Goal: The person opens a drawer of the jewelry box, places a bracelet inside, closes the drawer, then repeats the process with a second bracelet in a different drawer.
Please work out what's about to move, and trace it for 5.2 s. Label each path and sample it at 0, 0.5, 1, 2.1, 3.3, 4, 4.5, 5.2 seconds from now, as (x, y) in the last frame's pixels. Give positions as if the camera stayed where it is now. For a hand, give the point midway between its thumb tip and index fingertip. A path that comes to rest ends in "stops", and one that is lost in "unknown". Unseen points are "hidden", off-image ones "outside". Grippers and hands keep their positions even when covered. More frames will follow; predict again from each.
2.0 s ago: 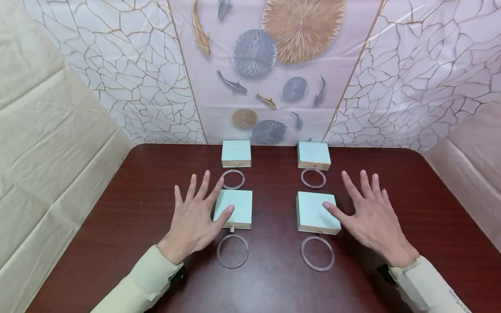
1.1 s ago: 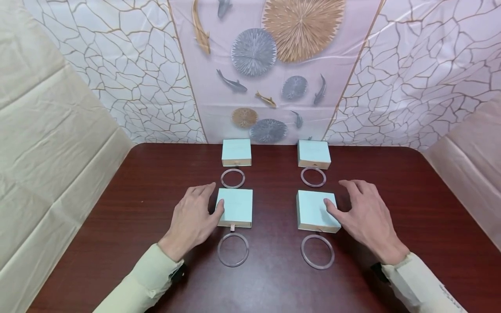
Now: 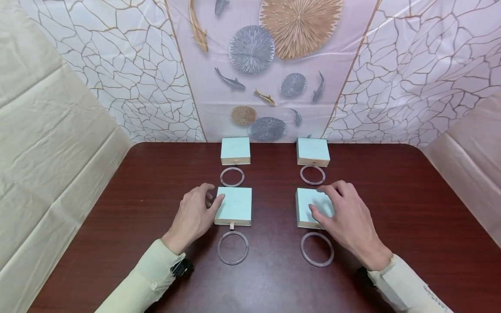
right hand: (320, 198) (313, 200) (308, 201) (292, 203) (275, 206) (268, 212) (263, 214) (253, 218)

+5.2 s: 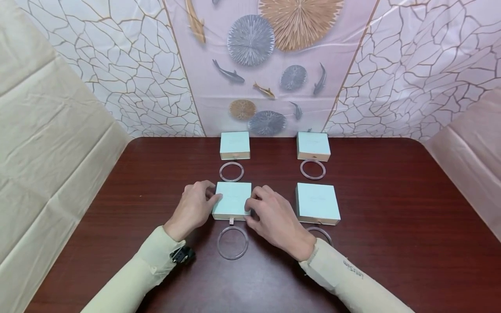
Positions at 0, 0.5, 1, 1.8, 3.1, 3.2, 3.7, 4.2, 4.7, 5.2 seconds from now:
right hand: (253, 214) (246, 217) (242, 223) (240, 224) (241, 217) (241, 217) stops

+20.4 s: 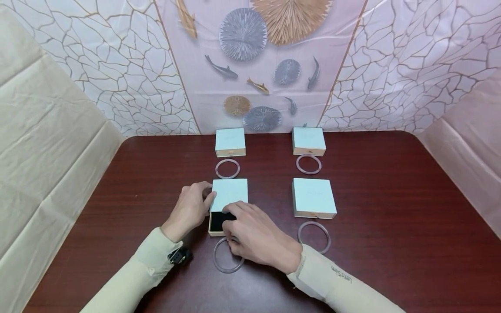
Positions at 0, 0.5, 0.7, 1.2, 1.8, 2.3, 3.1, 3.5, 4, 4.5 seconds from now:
right hand: (238, 238) (238, 239) (237, 240) (235, 245) (239, 255) (239, 268) stops

